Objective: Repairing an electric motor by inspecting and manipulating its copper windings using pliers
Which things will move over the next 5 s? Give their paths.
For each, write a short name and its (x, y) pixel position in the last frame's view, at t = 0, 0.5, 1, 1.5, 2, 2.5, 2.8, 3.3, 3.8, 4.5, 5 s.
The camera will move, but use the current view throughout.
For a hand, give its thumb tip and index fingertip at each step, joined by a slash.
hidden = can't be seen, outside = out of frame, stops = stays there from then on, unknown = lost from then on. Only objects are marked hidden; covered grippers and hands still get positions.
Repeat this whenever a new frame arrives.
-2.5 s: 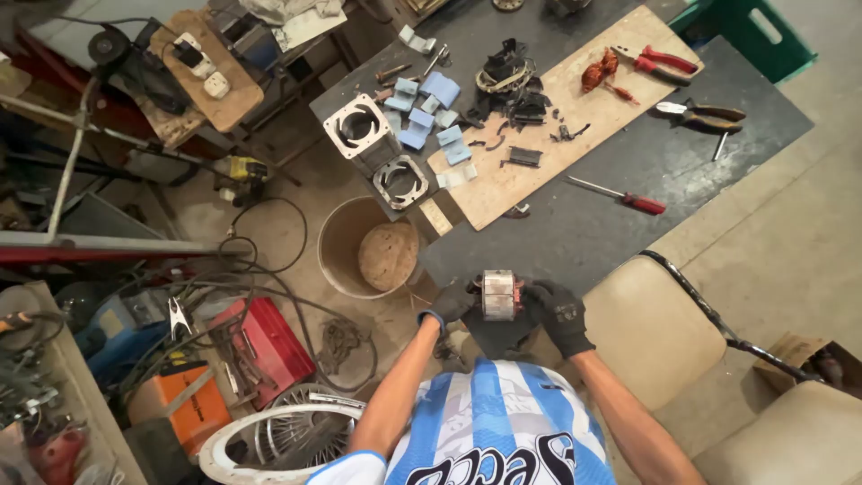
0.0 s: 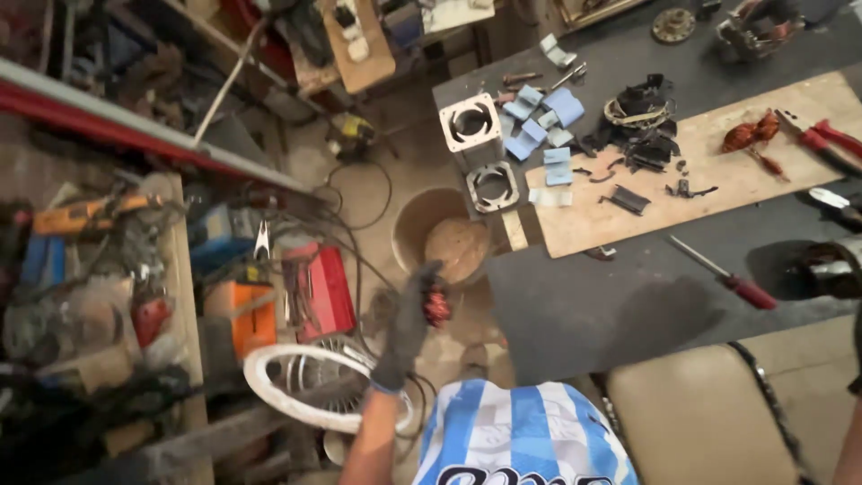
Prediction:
small wound bundle of reddish copper wire: (436, 306) (410, 381) outside outside outside outside outside outside outside outside outside
left hand: (419, 278)/(438, 264) (403, 336)/(431, 351) outside outside outside outside outside outside outside outside outside

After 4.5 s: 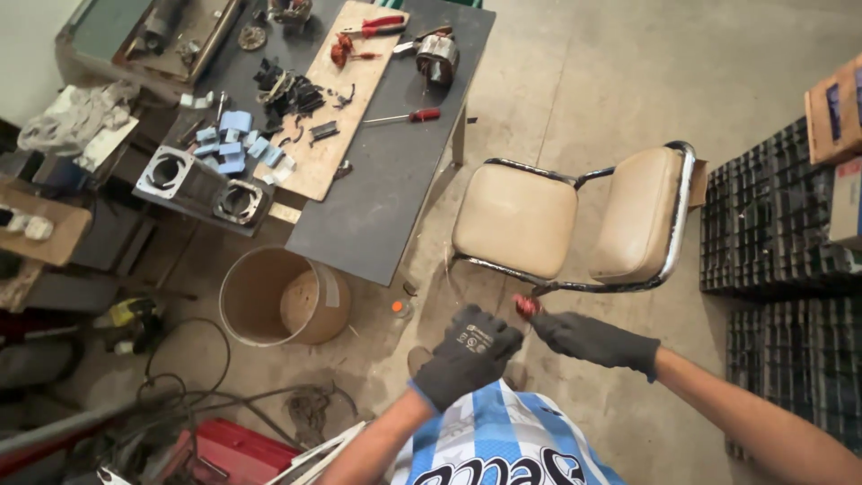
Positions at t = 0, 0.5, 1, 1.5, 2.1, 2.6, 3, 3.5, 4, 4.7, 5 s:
small wound bundle of reddish copper wire: (525, 307) (477, 285) (414, 294) (414, 255) (456, 186) (438, 149) (434, 127) (394, 170) (374, 180) (368, 167) (373, 169)
left hand: (513, 353)/(504, 347) (484, 318)/(482, 318) (427, 271)/(435, 266) (401, 240)/(416, 244) (450, 206)/(447, 190) (422, 115)/(438, 114) (424, 119)/(439, 114) (378, 176)/(380, 149) (359, 175)/(366, 165) (349, 158)/(360, 171) (359, 170)/(367, 167)
right hand: (544, 341)/(555, 358) (489, 314)/(484, 315) (456, 327)/(442, 323) (423, 263)/(408, 265) (492, 186)/(484, 210) (449, 158)/(474, 157) (452, 144)/(459, 146) (427, 189)/(400, 169) (366, 187)/(380, 174) (362, 166)/(370, 155) (378, 157)/(380, 160)

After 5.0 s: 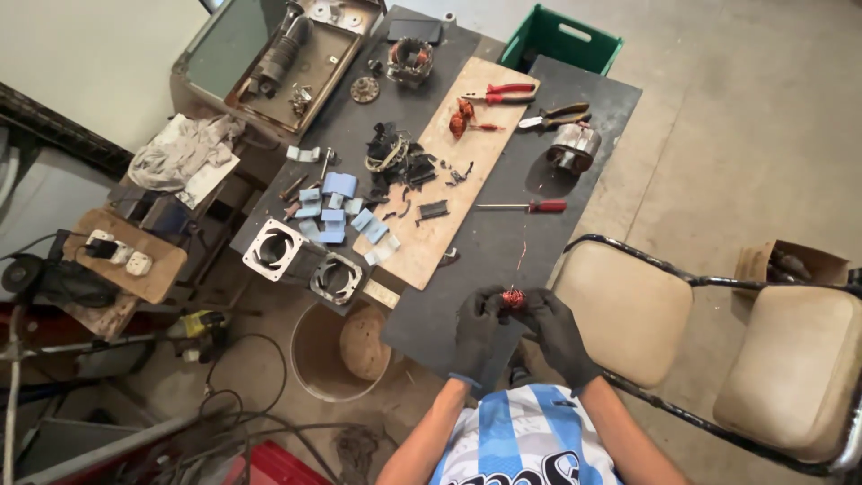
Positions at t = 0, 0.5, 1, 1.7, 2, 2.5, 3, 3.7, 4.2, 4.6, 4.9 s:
small wound bundle of reddish copper wire: (512, 298) (534, 294) (547, 295) (540, 247) (530, 245) (560, 243) (570, 236) (556, 208) (557, 195) (549, 194) (570, 190)
left hand: (493, 292)/(500, 287) (519, 286)/(524, 274) (540, 279)/(546, 275) (526, 238)/(523, 238) (526, 241)/(518, 231) (555, 242)/(557, 228) (579, 223)/(564, 232) (550, 224)/(543, 221) (547, 186)/(542, 199) (543, 189)/(545, 183) (558, 191)/(560, 187)
right hand: (525, 294)/(522, 290) (538, 292)/(540, 279) (551, 282)/(541, 298) (535, 260)/(539, 234) (546, 236)/(544, 233) (570, 236)/(575, 237) (566, 235)/(577, 219) (566, 187)/(560, 191) (554, 193)/(571, 165) (556, 180)/(548, 185) (570, 181)/(576, 176)

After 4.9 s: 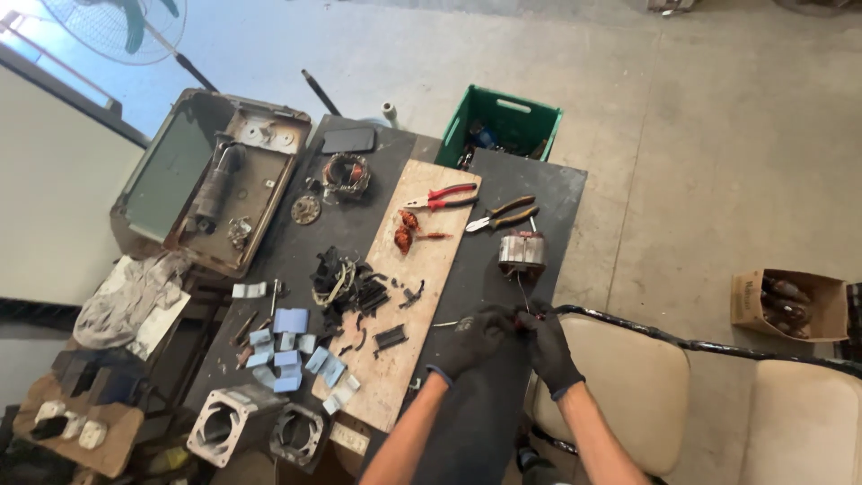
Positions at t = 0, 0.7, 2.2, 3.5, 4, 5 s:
metal motor stator with copper windings: (521, 256) (520, 260) (412, 455) (428, 457) (428, 442) (428, 442)
small wound bundle of reddish copper wire: (523, 321) (547, 323) outside (492, 458) hidden hidden
left hand: (509, 327)/(512, 320) (531, 259)/(528, 234) (418, 457)/(387, 439) (429, 462)/(418, 423) outside (405, 447)/(404, 438)
right hand: (521, 310)/(528, 300) (550, 304)/(556, 308) outside (476, 460)/(479, 455) (466, 438)/(472, 443) (510, 420)/(511, 418)

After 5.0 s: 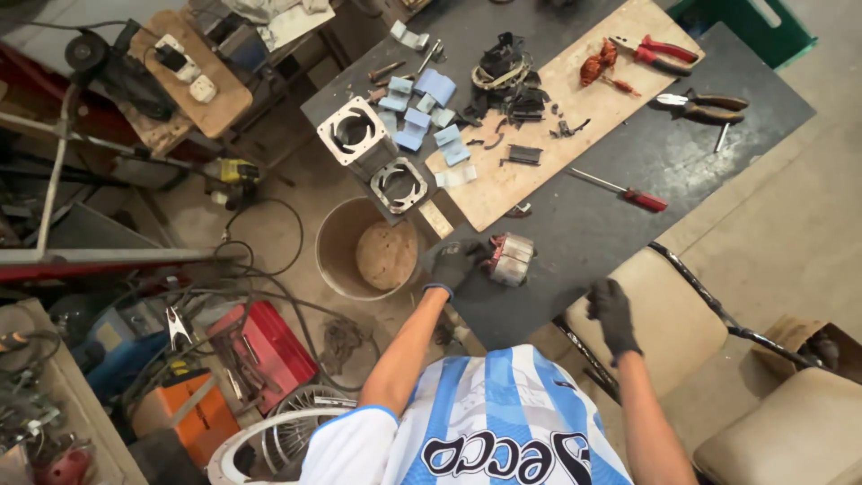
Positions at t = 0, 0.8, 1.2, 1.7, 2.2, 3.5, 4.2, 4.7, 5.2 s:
small wound bundle of reddish copper wire: hidden (703, 321) (613, 332) (615, 316) (545, 290) (541, 296) (556, 294) (545, 302) (554, 297)
left hand: (489, 252)/(487, 247) (549, 332)/(553, 321) (573, 300)/(570, 289) (483, 270)/(474, 274) (485, 274)/(481, 270) (492, 267)/(483, 267) (489, 251)/(468, 259) (496, 259)/(493, 254) (496, 249)/(493, 242)
right hand: (597, 281)/(594, 282) (713, 309)/(710, 311) (610, 315)/(602, 309) (641, 293)/(606, 280) (535, 256)/(531, 264) (524, 269)/(525, 265) (548, 271)/(543, 269) (534, 278)/(535, 272) (542, 276)/(542, 281)

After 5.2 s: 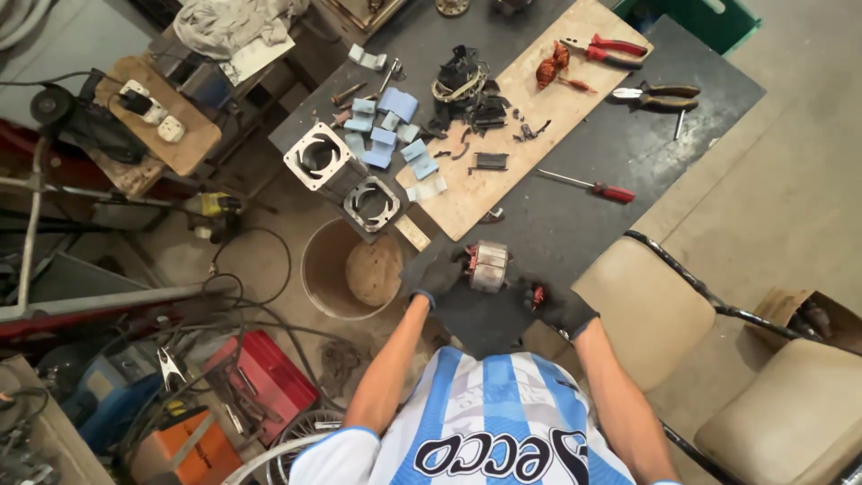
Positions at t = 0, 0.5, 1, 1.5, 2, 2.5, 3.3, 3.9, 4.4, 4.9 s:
small wound bundle of reddish copper wire: (537, 294) (531, 275) (524, 282) (525, 293) (525, 297) (527, 286) (551, 281) (523, 261) (570, 268) (524, 267)
left hand: (474, 252)/(472, 246) (478, 265)/(464, 269) (464, 273)/(456, 276) (468, 256)/(462, 248) (466, 262)/(463, 257) (481, 267)/(480, 266) (455, 264)/(454, 264) (460, 283)/(462, 279) (458, 275)/(459, 265) (453, 284)/(451, 275)
right hand: (524, 274)/(524, 279) (514, 260)/(519, 264) (503, 265)/(511, 270) (508, 271)/(507, 272) (514, 273)/(507, 264) (494, 285)/(499, 261) (528, 291)/(533, 278) (495, 270)/(506, 268) (548, 271)/(554, 270) (502, 268)/(518, 271)

